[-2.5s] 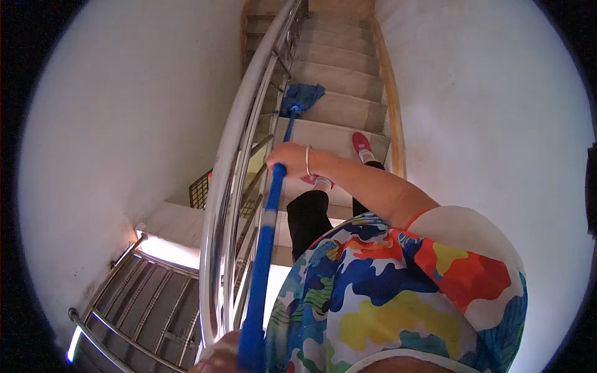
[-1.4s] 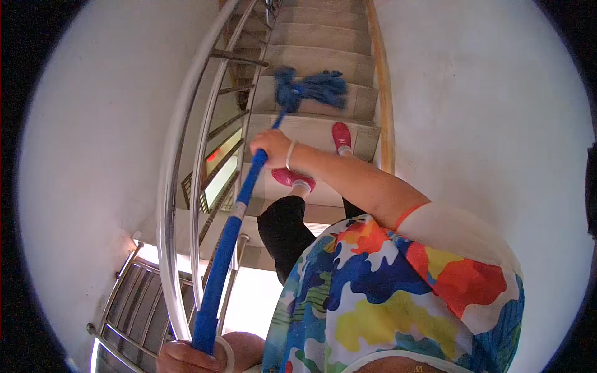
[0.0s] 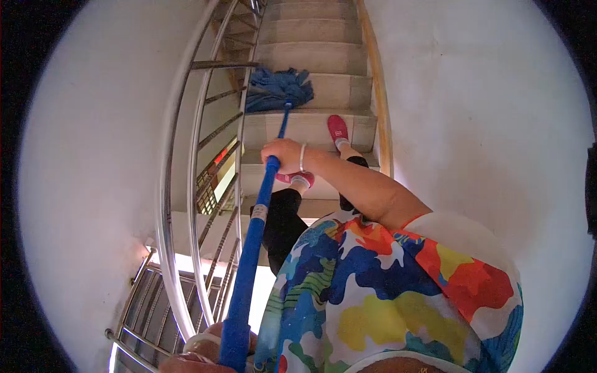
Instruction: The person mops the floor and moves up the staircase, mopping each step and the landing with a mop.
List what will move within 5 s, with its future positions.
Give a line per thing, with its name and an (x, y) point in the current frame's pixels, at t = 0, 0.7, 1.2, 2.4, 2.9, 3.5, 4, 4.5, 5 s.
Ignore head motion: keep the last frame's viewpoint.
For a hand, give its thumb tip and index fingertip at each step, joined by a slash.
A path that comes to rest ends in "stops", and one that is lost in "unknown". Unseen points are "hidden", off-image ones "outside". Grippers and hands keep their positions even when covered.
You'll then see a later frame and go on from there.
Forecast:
blue mop: (271, 167) (254, 170) (338, 146) (282, 193) (238, 144) (214, 103) (310, 62) (279, 40) (317, 51)
left hand: outside outside (193, 370)/(209, 354) (176, 303)/(189, 310) (168, 305)/(184, 302) (114, 318)/(126, 299) (119, 167)/(151, 176) (82, 53)/(136, 65) (162, 104)/(170, 136)
right hand: (271, 171)/(266, 165) (258, 171)/(254, 165) (323, 159)/(320, 150) (302, 192)/(297, 188) (273, 142)/(269, 138) (239, 120)/(237, 113) (319, 94)/(319, 88) (273, 87)/(268, 82) (316, 85)/(319, 78)

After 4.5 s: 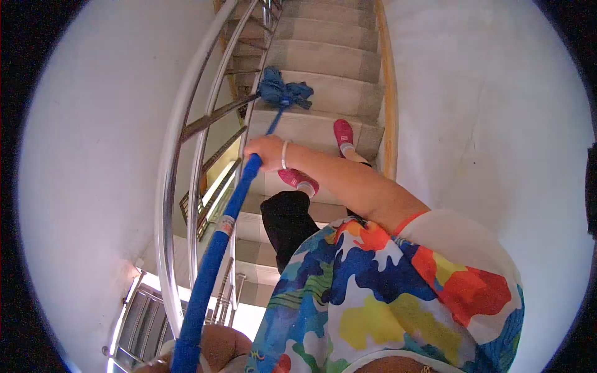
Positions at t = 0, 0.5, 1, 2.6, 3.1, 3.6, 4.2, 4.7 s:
blue mop: (253, 165) (304, 161) (255, 145) (339, 151) (318, 141) (292, 130) (338, 156) (294, 149)
left hand: outside (170, 354)/(178, 345) outside outside/(234, 356) unknown
right hand: (257, 168)/(251, 161) (305, 160)/(309, 151) (259, 147)/(254, 143) (337, 156)/(334, 149) unknown

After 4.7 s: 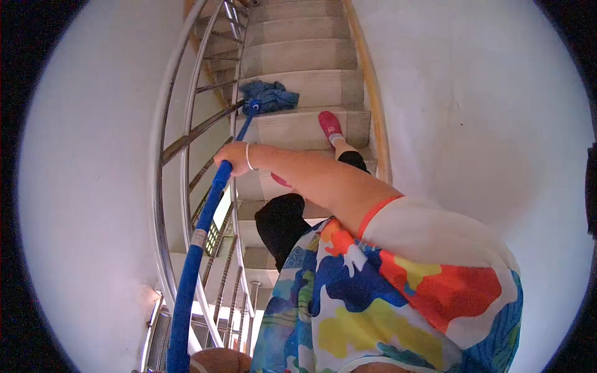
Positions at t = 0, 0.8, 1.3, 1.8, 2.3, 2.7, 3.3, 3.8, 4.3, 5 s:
blue mop: (223, 172) (294, 171) (259, 151) (168, 148) (294, 103) (239, 106) (287, 68) (266, 67) (264, 87) (291, 76)
right hand: (235, 173)/(228, 168) (309, 174)/(304, 169) (285, 146)/(282, 143) (214, 136)/(210, 129) (311, 127)/(307, 115) (256, 123)/(254, 114) (299, 98)/(296, 90) (272, 100)/(273, 92) (269, 124)/(260, 117) (280, 118)/(279, 110)

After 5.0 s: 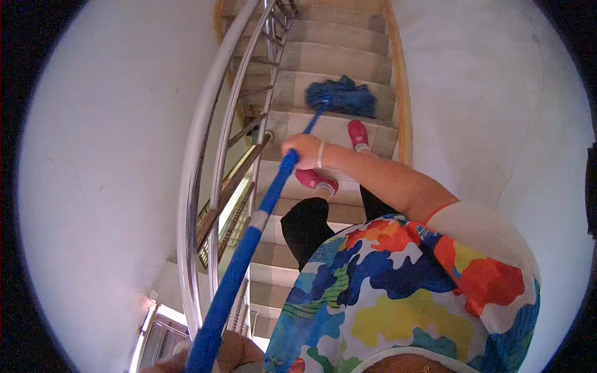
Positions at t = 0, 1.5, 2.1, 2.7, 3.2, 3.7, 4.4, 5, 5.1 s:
blue mop: (290, 159) hidden (361, 167) (264, 135) (295, 83) (319, 61) (354, 63) (297, 39) (298, 41)

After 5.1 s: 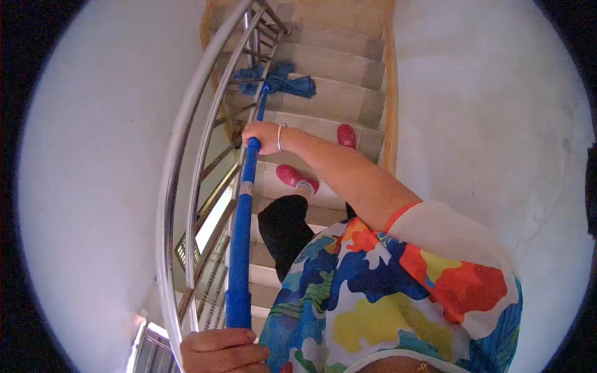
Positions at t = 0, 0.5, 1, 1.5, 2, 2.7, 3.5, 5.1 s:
blue mop: (253, 148) (304, 165) (277, 159) (279, 151) (365, 175) (406, 200) (508, 260) (518, 215)
left hand: outside outside outside outside outside outside (534, 343)/(528, 343) (529, 350)/(515, 365)
right hand: (253, 152)/(247, 147) (308, 169)/(308, 160) (278, 166)/(274, 157) (254, 157)/(249, 149) (338, 179)/(335, 169) (333, 198)/(336, 186) (464, 235)/(466, 230) (470, 209)/(471, 196)

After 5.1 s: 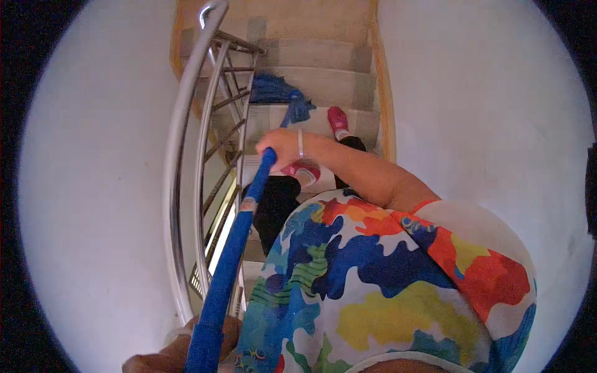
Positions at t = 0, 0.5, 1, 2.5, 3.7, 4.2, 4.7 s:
blue mop: (268, 159) (223, 205) (179, 190) (276, 153) (295, 187) (270, 215) (301, 232)
right hand: (270, 176)/(266, 161) (246, 209)/(245, 196) (205, 195)/(199, 181) (282, 160)/(281, 151) (294, 187)/(296, 179) (238, 197)/(237, 187) (291, 209)/(285, 201)

